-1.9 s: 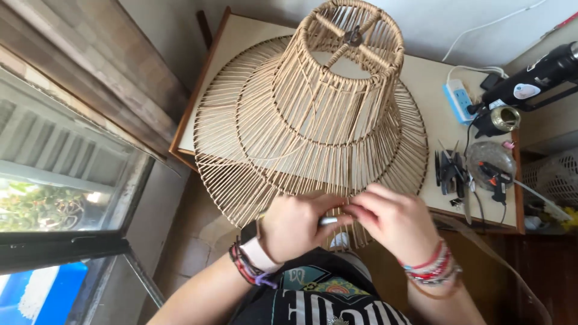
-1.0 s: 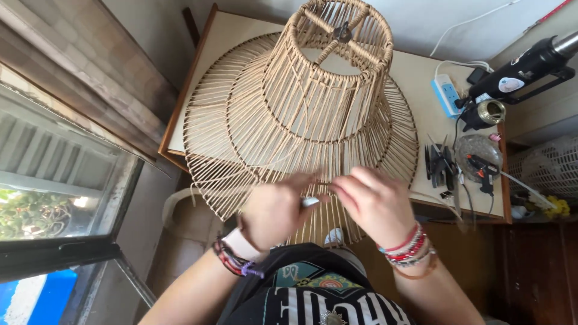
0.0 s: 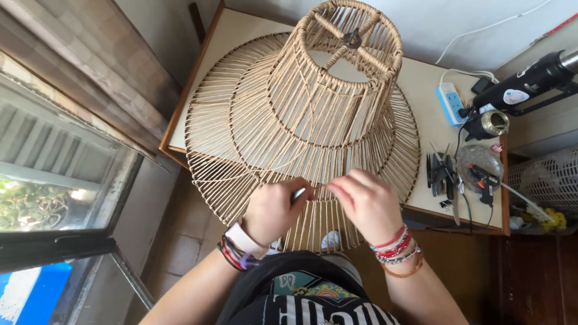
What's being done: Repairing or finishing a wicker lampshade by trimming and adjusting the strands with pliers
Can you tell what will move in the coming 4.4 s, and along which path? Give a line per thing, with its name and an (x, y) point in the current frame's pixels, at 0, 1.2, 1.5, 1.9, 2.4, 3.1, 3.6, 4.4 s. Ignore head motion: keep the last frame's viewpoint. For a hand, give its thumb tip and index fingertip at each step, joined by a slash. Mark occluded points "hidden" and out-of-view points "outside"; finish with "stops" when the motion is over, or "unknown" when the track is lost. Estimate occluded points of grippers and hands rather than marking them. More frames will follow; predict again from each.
yellow and black needle-nose pliers: (295, 196) (332, 159) (327, 153) (332, 157) (354, 165) (381, 167) (366, 153) (383, 149)
long loose wicker strand: (320, 186) (303, 120) (304, 119) (304, 121) (310, 121) (310, 127) (318, 132) (320, 132)
left hand: (313, 199)/(315, 193) (297, 126)/(298, 126) (298, 122)/(297, 125) (298, 122)/(297, 123) (323, 133)/(321, 133) (330, 134)/(319, 129) (337, 140)/(335, 143) (358, 136)/(356, 137)
right hand: (327, 189)/(328, 188) (330, 183)/(319, 178) (328, 179)/(313, 166) (337, 178)/(328, 172) (352, 188)/(347, 171) (387, 183)/(383, 166) (382, 175)/(358, 166) (394, 170)/(382, 158)

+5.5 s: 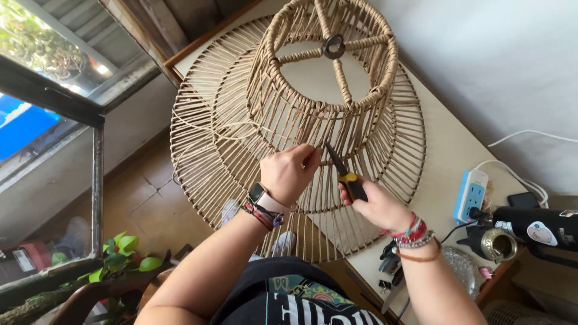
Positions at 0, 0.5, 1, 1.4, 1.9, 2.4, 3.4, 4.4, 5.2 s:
wicker lampshade: (305, 125) (305, 125) (305, 125) (305, 125) (305, 125) (302, 135) (293, 118) (284, 121) (286, 120)
yellow and black needle-nose pliers: (348, 178) (394, 197) (366, 168) (370, 161) (395, 188) (328, 114) (288, 61) (236, 41) (241, 46)
long loose wicker strand: (284, 137) (294, 145) (294, 139) (296, 138) (300, 144) (357, 141) (305, 124) (310, 158) (318, 153)
left hand: (318, 154)/(313, 157) (340, 165)/(342, 162) (338, 148)/(330, 152) (340, 144)/(331, 151) (338, 177)/(330, 182) (328, 122)/(330, 95) (289, 77)/(296, 67) (236, 49)/(267, 46) (235, 60)/(269, 48)
right hand: (355, 201)/(341, 190) (393, 215)/(387, 198) (377, 189)/(359, 180) (380, 181)/(360, 164) (380, 198)/(379, 189) (358, 150)/(373, 138) (322, 153)/(324, 153) (321, 192)/(317, 199) (334, 202)/(331, 204)

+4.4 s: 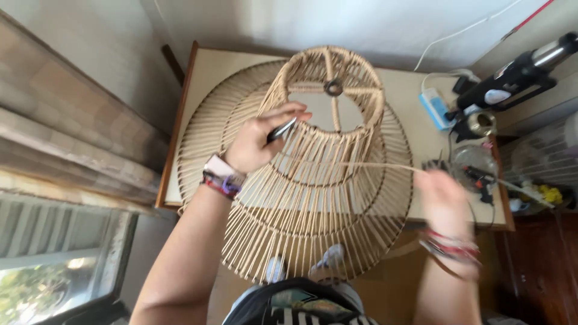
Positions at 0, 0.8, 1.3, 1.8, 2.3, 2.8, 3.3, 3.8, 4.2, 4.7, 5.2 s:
yellow and black needle-nose pliers: (278, 132) (283, 133) (285, 136) (290, 142) (288, 139) (290, 147) (311, 135) (317, 139) (317, 139) (291, 143) (270, 130)
long loose wicker strand: (375, 164) (371, 158) (378, 161) (348, 158) (338, 158) (378, 156) (357, 160) (335, 161) (337, 161) (359, 157) (362, 161)
left hand: (278, 138)/(308, 118) (282, 145)/(310, 118) (284, 147)/(313, 120) (279, 150)/(310, 120) (278, 153)/(309, 120) (284, 151)/(311, 123) (330, 152)/(311, 127) (338, 148)/(309, 126) (342, 146)/(309, 126) (305, 143)/(311, 119) (285, 132)/(301, 120)
right hand: (398, 180)/(396, 187) (408, 179)/(404, 182) (413, 168)/(415, 167) (372, 162)/(376, 161) (362, 164)/(360, 162) (421, 157)/(422, 160) (381, 163)/(389, 160) (337, 175)/(342, 171) (345, 170)/(346, 167) (390, 166)/(385, 164) (409, 170)/(405, 175)

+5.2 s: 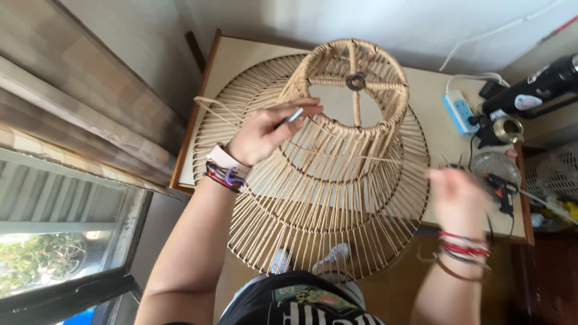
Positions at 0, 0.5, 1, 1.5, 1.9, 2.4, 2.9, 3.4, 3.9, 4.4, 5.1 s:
yellow and black needle-nose pliers: (289, 119) (292, 124) (288, 124) (287, 126) (286, 123) (256, 142) (274, 153) (283, 151) (306, 186) (310, 179) (329, 194)
long loose wicker strand: (379, 160) (343, 158) (356, 155) (379, 162) (377, 157) (348, 157) (355, 159) (366, 158) (370, 158) (370, 153) (367, 148)
left hand: (304, 122)/(322, 111) (305, 126)/(322, 109) (304, 126)/(320, 109) (303, 127)/(319, 110) (302, 125)/(319, 109) (273, 120)/(286, 105) (280, 137)/(294, 114) (286, 138)/(301, 112) (306, 170)/(314, 138) (311, 166)/(316, 133) (328, 182)/(326, 143)
right hand: (427, 173)/(423, 178) (371, 165)/(373, 164) (391, 164)/(384, 165) (422, 164)/(427, 166) (422, 162)/(420, 166) (374, 166)/(374, 167) (373, 159)/(376, 172) (386, 161)/(391, 160) (382, 161)/(406, 174) (383, 155)/(397, 168) (380, 149)/(389, 163)

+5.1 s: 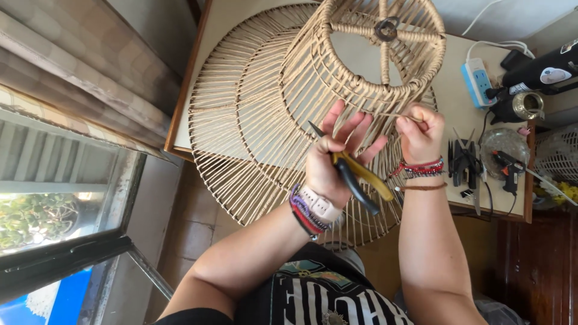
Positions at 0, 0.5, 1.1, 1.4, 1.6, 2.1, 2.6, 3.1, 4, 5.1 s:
wicker lampshade: (327, 110) (327, 110) (327, 110) (327, 110) (327, 110) (339, 117) (347, 113) (343, 111) (334, 111) (334, 111)
yellow and black needle-nose pliers: (343, 162) (345, 154) (296, 141) (299, 125) (292, 94) (377, 89) (369, 88) (339, 67) (374, 204) hidden
long loose wicker strand: (384, 115) (385, 107) (381, 108) (387, 112) (388, 110) (400, 116) (402, 114) (375, 118) (395, 182) (321, 159)
left hand: (343, 149)/(343, 106) (348, 145)/(343, 102) (300, 127)/(305, 92) (305, 109)/(315, 72) (312, 94)/(322, 70) (391, 96)/(388, 82) (381, 94)/(375, 90) (362, 83)/(351, 72) (401, 196)/(400, 177) (220, 158)/(213, 157)
right hand: (399, 116)/(406, 132) (398, 110)/(405, 123) (400, 115)/(408, 117) (406, 116)/(412, 116) (409, 115)/(413, 115) (417, 118)/(420, 117) (428, 126)/(424, 126) (410, 140)/(403, 142) (404, 185)/(403, 187) (408, 197)/(411, 193)

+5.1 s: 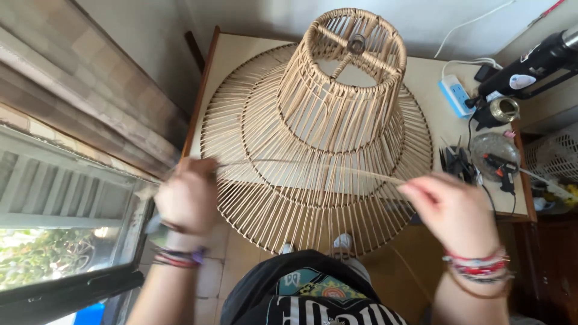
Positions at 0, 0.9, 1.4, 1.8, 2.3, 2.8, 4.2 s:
yellow and black needle-nose pliers: hidden hidden (315, 214) (309, 210) (308, 209) hidden (348, 191)
long loose wicker strand: (316, 165) (326, 184) (337, 192) (328, 190) (327, 201) (316, 183) (297, 147)
left hand: (229, 174)/(223, 175) (262, 192)/(247, 166) (235, 173)/(231, 188) (284, 199)/(284, 199) (309, 204)/(307, 194) (274, 200)/(277, 193) (301, 145)/(301, 146)
right hand: (395, 189)/(399, 187) (372, 196)/(377, 193) (344, 195)/(346, 192) (344, 198)/(345, 195) (339, 198)/(340, 197) (351, 190)/(353, 187) (349, 215)/(337, 208)

